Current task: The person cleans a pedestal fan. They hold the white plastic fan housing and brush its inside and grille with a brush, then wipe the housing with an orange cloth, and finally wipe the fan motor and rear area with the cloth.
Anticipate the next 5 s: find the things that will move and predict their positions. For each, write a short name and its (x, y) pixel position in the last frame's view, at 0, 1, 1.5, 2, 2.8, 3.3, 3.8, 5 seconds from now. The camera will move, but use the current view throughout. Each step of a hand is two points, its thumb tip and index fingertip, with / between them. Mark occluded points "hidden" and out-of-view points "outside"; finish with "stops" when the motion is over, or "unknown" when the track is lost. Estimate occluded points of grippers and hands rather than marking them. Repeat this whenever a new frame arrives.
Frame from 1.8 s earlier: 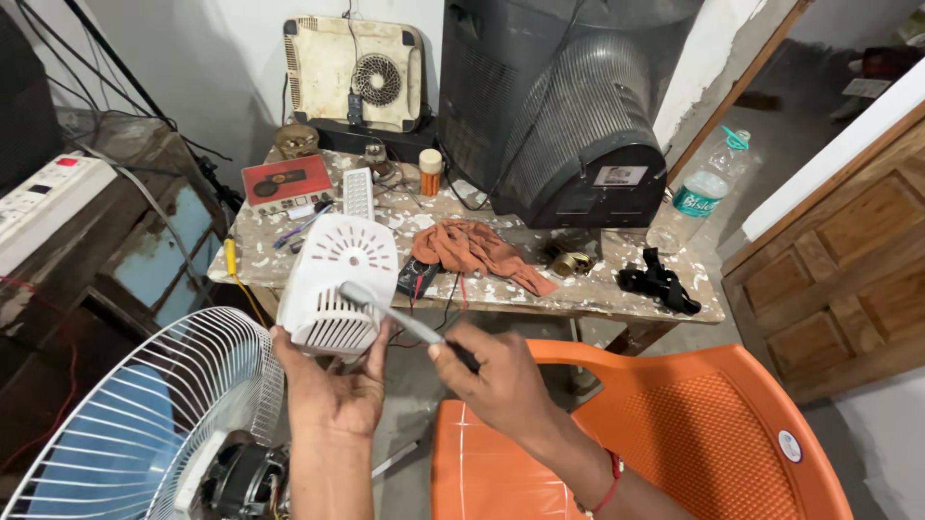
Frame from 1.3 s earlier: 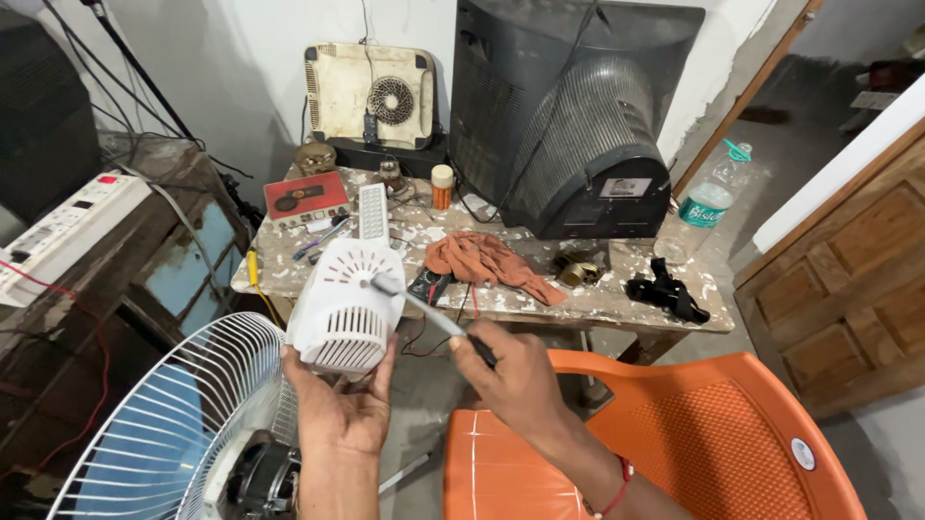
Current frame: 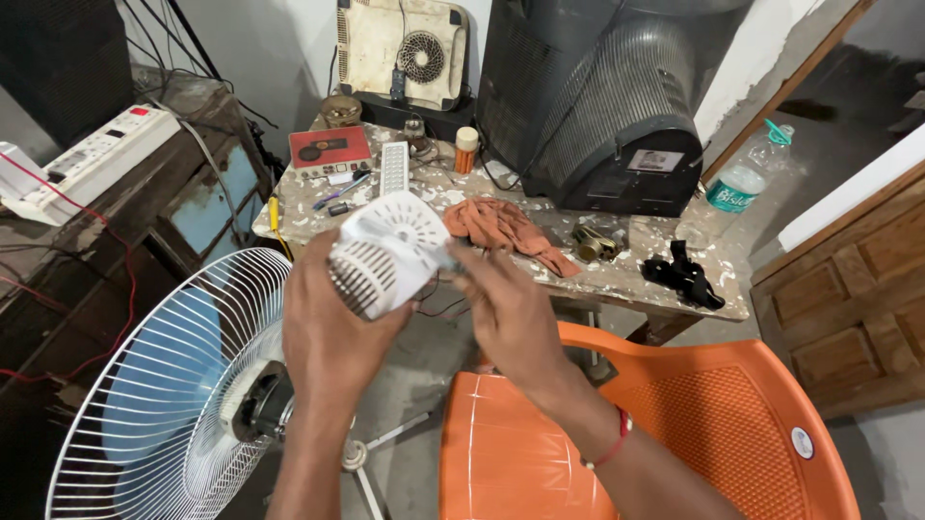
white plastic fan motor housing: (387, 254) (371, 242) (361, 228) (353, 230) (337, 254) (338, 261) (393, 274) (599, 369)
grey toothbrush: (451, 260) (402, 260) (409, 261) (378, 291) (378, 265) (413, 261) (447, 282) (612, 283)
left hand: (409, 310)/(331, 230) (383, 291)/(315, 224) (391, 281)/(305, 214) (390, 269)/(293, 215) (371, 267)/(266, 220) (375, 283)/(285, 233) (420, 327)/(344, 247) (644, 463)/(572, 337)
right hand: (467, 281)/(459, 246) (429, 281)/(424, 254) (431, 288)/(427, 261) (407, 316)/(406, 291) (398, 290)/(401, 265) (424, 290)/(429, 270) (472, 301)/(472, 278) (627, 301)/(630, 340)

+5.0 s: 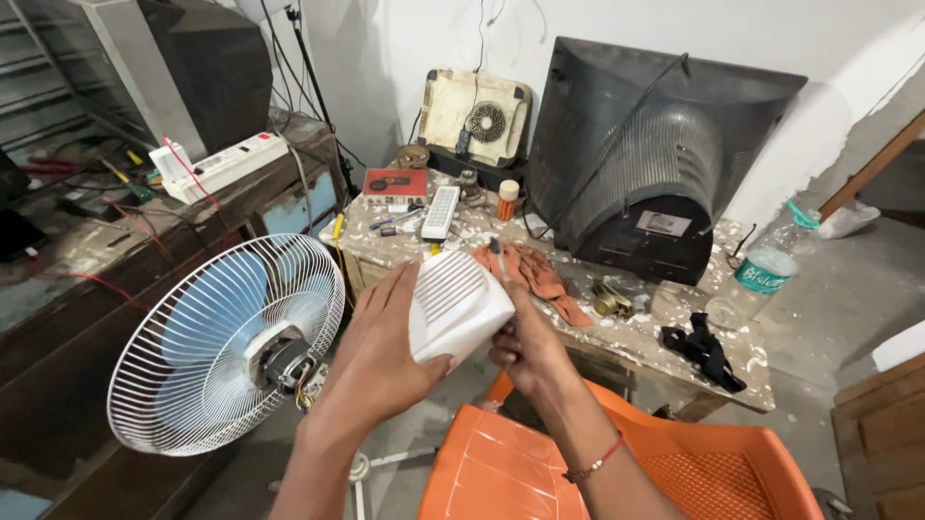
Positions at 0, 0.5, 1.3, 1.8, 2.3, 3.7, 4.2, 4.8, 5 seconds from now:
white plastic fan motor housing: (455, 308) (376, 278) (214, 230) (202, 260) (177, 273) (143, 267) (164, 264) (169, 274) (177, 274)
grey toothbrush: (500, 263) (462, 250) (365, 293) (375, 299) (384, 268) (371, 274) (362, 307) (356, 326) (411, 313)
left hand: (449, 361)/(411, 256) (359, 327)/(333, 225) (228, 281)/(156, 194) (212, 316)/(139, 220) (191, 331)/(114, 229) (168, 330)/(67, 232) (186, 333)/(94, 235) (188, 335)/(97, 247) (190, 330)/(105, 250)
right hand: (510, 279)/(509, 311) (450, 257)/(444, 292) (277, 297)/(298, 289) (252, 307)/(278, 300) (237, 297)/(267, 297) (188, 316)/(233, 305) (233, 343)/(264, 339) (227, 364)/(262, 354) (280, 339)/(313, 345)

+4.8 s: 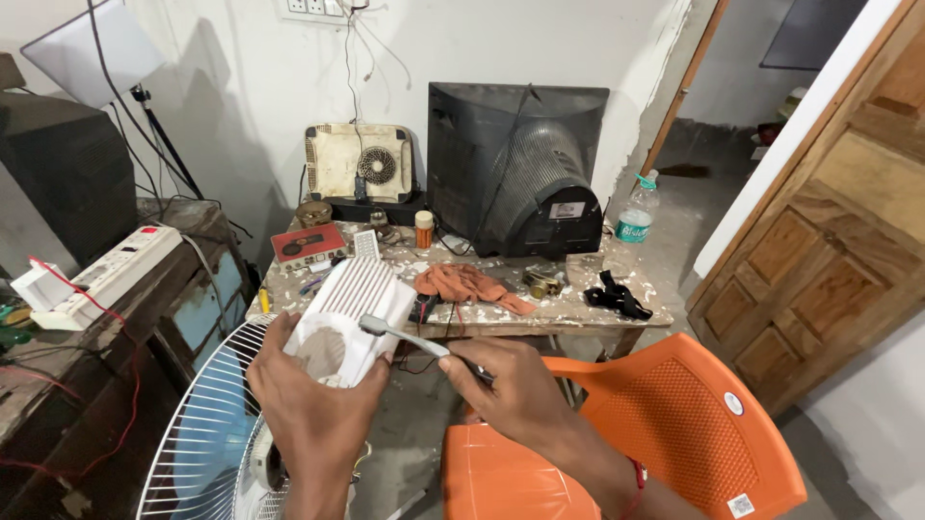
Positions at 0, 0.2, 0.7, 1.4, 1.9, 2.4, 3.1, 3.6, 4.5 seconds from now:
white plastic fan motor housing: (351, 321) (353, 320) (429, 298) (429, 283) (433, 247) (422, 228) (423, 208) (367, 292) (298, 308)
grey toothbrush: (422, 344) (459, 319) (478, 342) hidden hidden hidden (456, 272) stops
orange cloth: (465, 286) (465, 286) (465, 286) (457, 246) (451, 221) (466, 194) (484, 211) (403, 365) (361, 358)
left hand: (381, 364)/(282, 319) (381, 360)/(280, 322) (420, 307)/(381, 330) (414, 276)/(426, 294) (421, 239)/(427, 251) (417, 221)/(419, 232) (430, 212)/(443, 236) (381, 301)/(396, 331) (305, 301)/(337, 312)
right hand: (452, 358)/(456, 350) (469, 333)/(475, 336) (497, 326)/(490, 338) (470, 245)/(475, 229) (462, 215)/(458, 204) (484, 184)/(484, 170) (469, 234)/(455, 206) (391, 341)/(372, 318) (364, 329)/(350, 316)

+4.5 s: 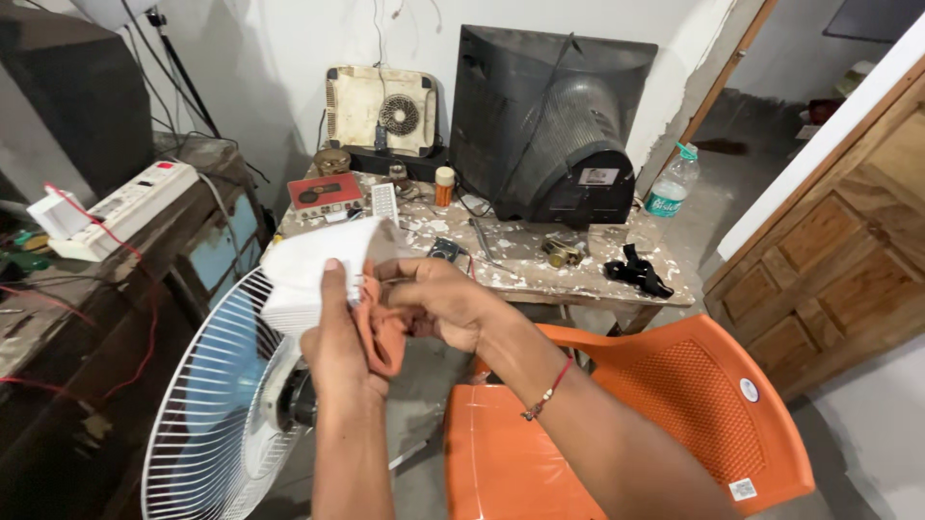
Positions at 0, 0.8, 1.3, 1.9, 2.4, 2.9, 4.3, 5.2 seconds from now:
white plastic fan motor housing: (321, 274) (353, 222) (364, 244) (306, 283) (339, 274) (300, 246) (347, 320) (263, 259)
orange cloth: (382, 326) (420, 265) (417, 192) (340, 244) (413, 264) (344, 245) (347, 193) (394, 337)
left hand: (328, 269)/(360, 280) (392, 251)/(351, 244) (400, 303)/(317, 199) (372, 290)/(282, 211) (361, 319)/(332, 224) (342, 280)/(289, 205) (337, 313)/(274, 224) (187, 277)/(155, 299)
right hand: (386, 300)/(372, 285) (389, 217)/(392, 212) (407, 292)/(388, 279) (351, 242)/(308, 215) (374, 323)/(379, 317) (338, 214)/(324, 192) (370, 226)/(376, 174) (347, 256)/(400, 232)

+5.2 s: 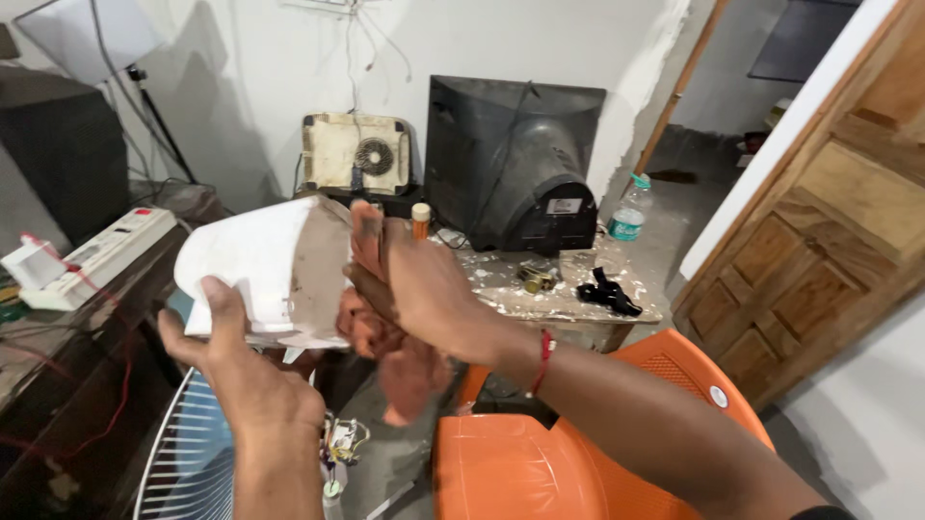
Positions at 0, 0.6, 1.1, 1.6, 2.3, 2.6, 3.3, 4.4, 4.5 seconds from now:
white plastic fan motor housing: (269, 274) (313, 302) (264, 301) (215, 310) (171, 344) (156, 344) (236, 321) (276, 305) (268, 296)
orange cloth: (390, 339) (416, 416) (334, 379) (298, 357) (278, 431) (313, 361) (304, 300) (362, 316) (359, 289)
left hand: (206, 288)/(163, 316) (267, 289)/(220, 285) (222, 303)/(183, 312) (178, 311)/(137, 308) (165, 346)/(76, 337) (191, 343)/(99, 320) (280, 331)/(222, 278) (216, 301)/(207, 284) (209, 297)/(195, 288)
right hand: (347, 268)/(392, 247) (317, 342)/(296, 326) (270, 353)/(245, 334) (313, 283)/(296, 280) (269, 372)/(241, 349) (331, 300)/(320, 274) (293, 324)/(279, 282) (371, 262)/(363, 260) (361, 276)/(372, 266)

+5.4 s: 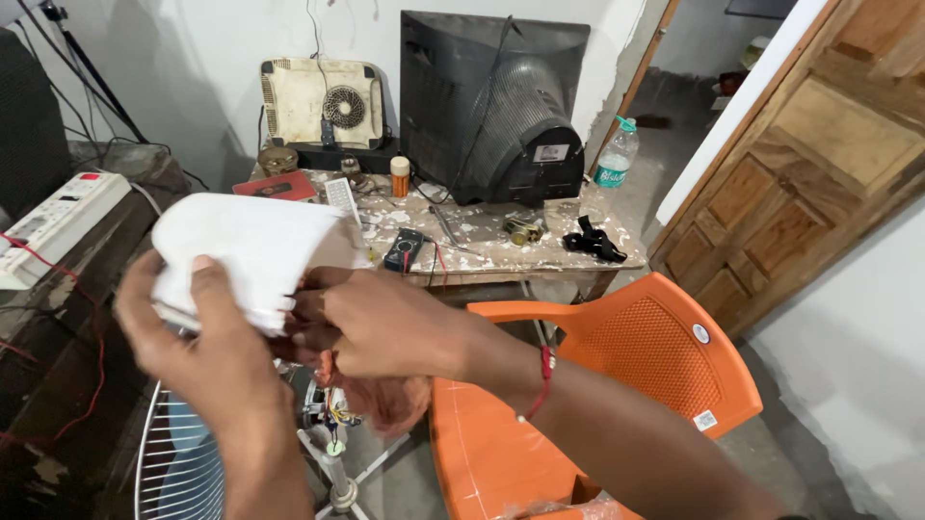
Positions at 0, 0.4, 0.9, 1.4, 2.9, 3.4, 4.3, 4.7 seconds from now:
white plastic fan motor housing: (253, 263) (171, 252) (228, 293) (342, 266) (391, 262) (404, 235) (289, 328) (256, 376)
orange cloth: (379, 393) (327, 359) (368, 307) (414, 287) (453, 244) (454, 263) (380, 348) (325, 297)
left hand: (208, 262)/(168, 248) (167, 283)/(80, 272) (168, 314)/(127, 303) (309, 280)/(276, 274) (359, 256)/(339, 276) (400, 226)/(327, 240) (323, 389)/(205, 316) (281, 436)/(177, 347)
right hand: (331, 347)/(336, 326) (333, 281)/(305, 278) (377, 267)/(383, 245) (393, 281)/(414, 258) (452, 246)/(456, 226) (435, 239)/(429, 233) (345, 311)/(342, 298) (328, 308)/(320, 273)

